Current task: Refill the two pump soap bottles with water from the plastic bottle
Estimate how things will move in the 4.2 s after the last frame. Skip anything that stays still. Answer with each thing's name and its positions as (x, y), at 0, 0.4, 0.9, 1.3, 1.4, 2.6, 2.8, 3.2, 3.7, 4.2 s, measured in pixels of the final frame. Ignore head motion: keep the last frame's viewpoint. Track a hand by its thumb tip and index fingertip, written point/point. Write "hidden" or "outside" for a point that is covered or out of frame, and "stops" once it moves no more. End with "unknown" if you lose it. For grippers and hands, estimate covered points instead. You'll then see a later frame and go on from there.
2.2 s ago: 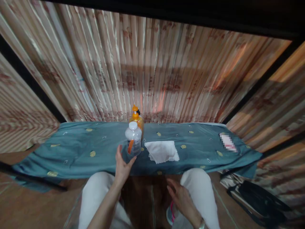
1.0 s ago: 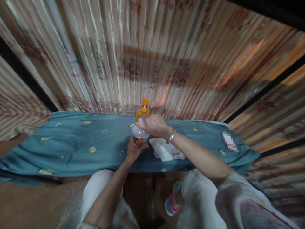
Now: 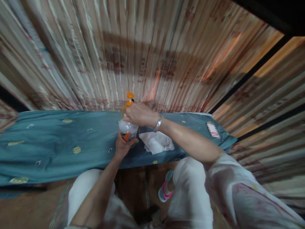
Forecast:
white bottle cap: (128, 115) (128, 115) (127, 117) (127, 116) (127, 116) (129, 116) (129, 116) (129, 116) (128, 115) (135, 107)
right hand: (124, 119)/(127, 115) (121, 118)/(129, 112) (127, 121)/(127, 117) (124, 120)/(129, 115) (128, 120)/(128, 116) (128, 121)/(127, 115) (122, 118)/(129, 113) (125, 121)/(127, 114) (124, 121)/(126, 112) (129, 112)/(133, 108)

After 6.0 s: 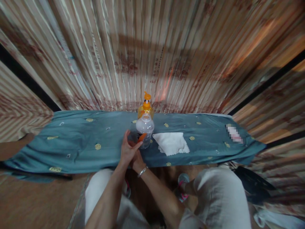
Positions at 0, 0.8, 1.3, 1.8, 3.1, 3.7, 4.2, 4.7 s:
orange soap bottle: (145, 112) (145, 112) (144, 110) (158, 112) (169, 125) stops
orange pump head with tube: (147, 101) (147, 101) (146, 100) (164, 96) (171, 109) (169, 108) (171, 110) (179, 109)
white cloth: (171, 143) (171, 143) (171, 143) (171, 143) (174, 145) (174, 142) (181, 138) (185, 135)
left hand: (141, 141)/(129, 130) (129, 121)/(129, 117) (132, 125)/(130, 119) (161, 146)/(159, 130) (170, 137)/(160, 125) stops
right hand: (126, 149)/(121, 142) (162, 125)/(160, 128) (141, 109)/(144, 105) (156, 104)/(159, 103) (179, 133)/(177, 133) (182, 131)/(180, 132) (186, 127)/(186, 125) (168, 115)/(170, 116)

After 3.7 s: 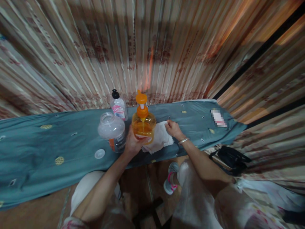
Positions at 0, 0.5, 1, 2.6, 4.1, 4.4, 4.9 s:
orange pump head with tube: (142, 103) (144, 104) (145, 106) stops
white cloth: (159, 137) (165, 133) (160, 137) stops
right hand: (166, 125)/(165, 126) (170, 119)/(170, 117) (138, 113)/(143, 113) (140, 118)/(145, 111) (141, 118)/(141, 112) (139, 119)/(146, 110) (139, 119)/(144, 111)

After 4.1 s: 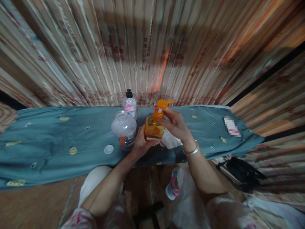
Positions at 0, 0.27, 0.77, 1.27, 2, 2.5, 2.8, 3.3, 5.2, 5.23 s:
orange soap bottle: (154, 129) (154, 129) (154, 130) (154, 128) (155, 129) (156, 130) (157, 132) (160, 136) (159, 139) (158, 139)
orange pump head with tube: (161, 108) (161, 108) (161, 108) (174, 100) (297, 87) (218, 108) (211, 111) (177, 118) (161, 120) (161, 120)
right hand: (154, 119)/(154, 112) (152, 120)/(158, 111) (152, 119)/(157, 112) (162, 113)/(163, 106) (269, 92)/(260, 94) (212, 104)/(214, 106) (200, 110)/(204, 109) (182, 118)/(175, 113) unknown

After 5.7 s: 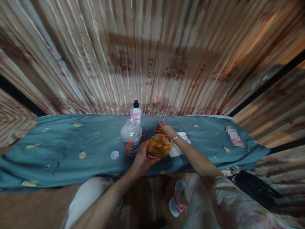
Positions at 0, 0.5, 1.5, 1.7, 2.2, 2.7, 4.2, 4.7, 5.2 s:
clear plastic water bottle: (132, 137) (132, 137) (132, 137) (132, 137) (132, 137) (132, 137) hidden (181, 135) (188, 132)
orange soap bottle: (160, 146) (161, 148) (157, 152) (161, 153) (157, 158) (137, 167) (128, 162) (147, 136) (151, 132)
left hand: (159, 158)/(152, 141) (162, 163)/(154, 144) (162, 164)/(150, 147) (164, 167)/(152, 148) (163, 172)/(150, 153) (147, 181)/(132, 165) (140, 173)/(127, 164) (156, 146)/(144, 135) (158, 144)/(148, 133)
right hand: (161, 129)/(158, 125) (166, 143)/(162, 136) (163, 160)/(153, 146) (163, 166)/(155, 150) (161, 166)/(153, 154) (144, 157)/(144, 143) unknown

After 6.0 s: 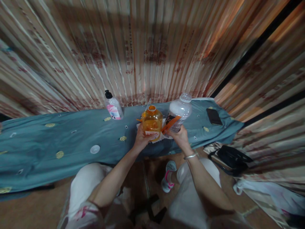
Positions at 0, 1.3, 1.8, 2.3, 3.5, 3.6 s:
right hand: (165, 130)/(172, 126) (166, 131)/(175, 126) (171, 134)/(180, 125) (179, 133)/(187, 122) (189, 133)/(195, 117) (190, 133)/(196, 117)

